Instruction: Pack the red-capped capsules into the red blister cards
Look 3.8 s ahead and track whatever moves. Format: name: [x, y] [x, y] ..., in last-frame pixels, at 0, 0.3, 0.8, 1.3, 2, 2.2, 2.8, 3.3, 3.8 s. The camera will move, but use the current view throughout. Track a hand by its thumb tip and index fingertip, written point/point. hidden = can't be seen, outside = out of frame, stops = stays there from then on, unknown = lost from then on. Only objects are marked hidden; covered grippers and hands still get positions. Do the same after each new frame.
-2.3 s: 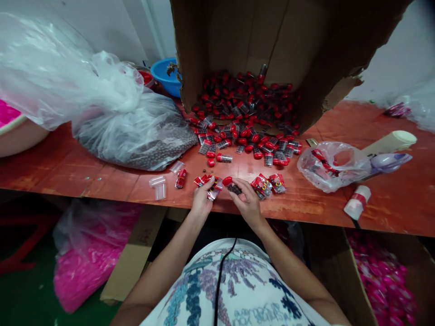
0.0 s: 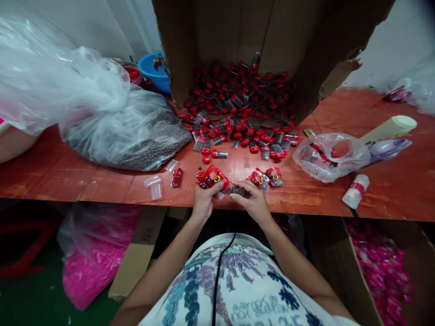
stack of red blister cards: [207, 179] [208, 178] [210, 181] [212, 180] [216, 182] [220, 183] [220, 186] [215, 182] [200, 175]
red-capped capsule: [233, 187] [234, 187] [234, 189] [233, 186] [235, 185] [233, 185] [250, 178] [258, 177] [258, 177]
left hand: [223, 183]/[216, 178] [224, 182]/[218, 176] [227, 186]/[221, 182] [229, 187]/[224, 183] [231, 186]/[226, 181] [235, 188]/[229, 182] [232, 182]/[229, 180] [228, 184]/[224, 180] [211, 174]/[202, 170]
right hand: [233, 195]/[231, 183] [234, 195]/[233, 182] [233, 194]/[233, 182] [232, 193]/[233, 183] [234, 193]/[237, 177] [235, 193]/[235, 178] [257, 185]/[258, 175] [229, 189]/[225, 176] [219, 156]/[215, 149]

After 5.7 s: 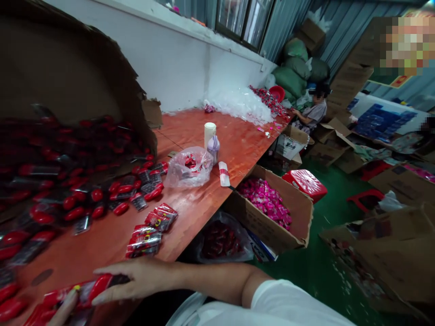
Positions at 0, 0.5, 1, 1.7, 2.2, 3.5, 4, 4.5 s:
stack of red blister cards: hidden outside outside outside outside outside [83, 314] [105, 305]
red-capped capsule: [109, 284] [85, 304] [78, 311] [75, 321] [81, 319] [90, 308] [107, 294] [136, 259]
right hand: [92, 316]/[94, 272] [83, 315]/[77, 289] [89, 314]/[97, 294] [85, 323]/[91, 301] [86, 324]/[93, 304] [105, 306]/[110, 285] [123, 296]/[121, 277] [150, 252]/[147, 218]

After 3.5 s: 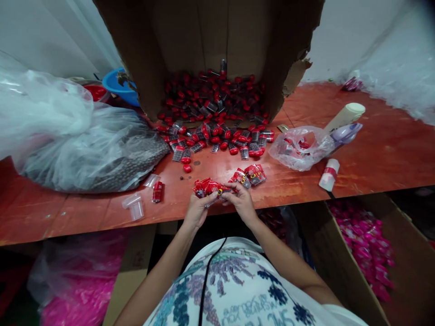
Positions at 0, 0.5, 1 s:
stack of red blister cards: [204, 189] [214, 189] [217, 194]
red-capped capsule: [223, 189] [229, 190] [238, 184]
left hand: [218, 194]/[214, 185] [227, 194]/[223, 189] [226, 195]/[222, 192]
right hand: [223, 194]/[224, 186] [229, 198]/[229, 187] [244, 186]/[251, 163]

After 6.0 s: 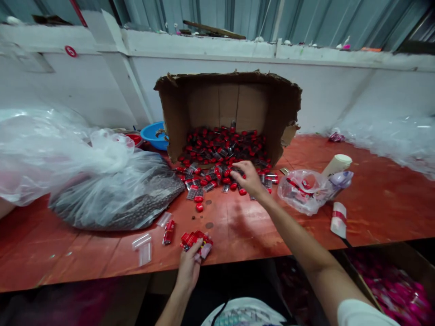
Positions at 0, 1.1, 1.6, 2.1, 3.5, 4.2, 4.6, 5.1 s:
stack of red blister cards: [196, 243] [200, 234] [203, 230] [207, 226] [207, 235] [212, 238] [210, 240] [210, 241]
red-capped capsule: hidden hidden hidden [225, 224] [232, 237] [236, 233] [234, 236] [231, 238]
left hand: [203, 241]/[200, 236] [208, 232]/[205, 232] unknown
right hand: [233, 177]/[234, 167] [235, 178]/[231, 172] [229, 163]/[227, 161] [225, 228]/[221, 220] [230, 242]/[231, 231] [228, 238]/[233, 227] [233, 240]/[232, 224] [232, 243]/[231, 225]

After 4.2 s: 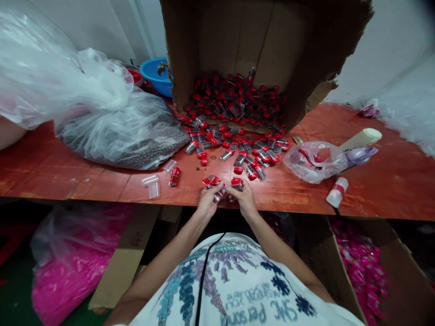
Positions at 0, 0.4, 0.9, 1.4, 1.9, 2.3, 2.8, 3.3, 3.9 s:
right hand: [228, 188]/[234, 180] [233, 190]/[233, 178] [232, 192]/[232, 178] [230, 194]/[230, 180] [228, 195]/[230, 188] [229, 195]/[231, 185] [230, 196]/[231, 184] [231, 199]/[230, 183] [238, 191]/[242, 186]

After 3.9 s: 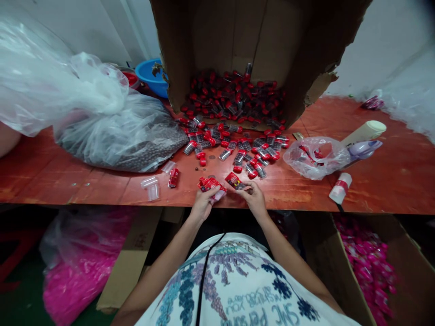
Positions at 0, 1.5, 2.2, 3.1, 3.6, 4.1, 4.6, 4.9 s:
red-capped capsule: [249, 169] [233, 191] stops
left hand: [222, 188]/[219, 184] [218, 180]/[215, 180] [219, 181]/[215, 181] [222, 184]/[219, 182] [224, 186]/[219, 182] [226, 188]/[221, 183] [226, 189]/[221, 184] [225, 186]/[218, 182]
right hand: [237, 191]/[241, 185] [234, 194]/[230, 187] [230, 191]/[230, 184] [234, 188]/[235, 183] [230, 193]/[229, 186] [229, 196]/[229, 186] stops

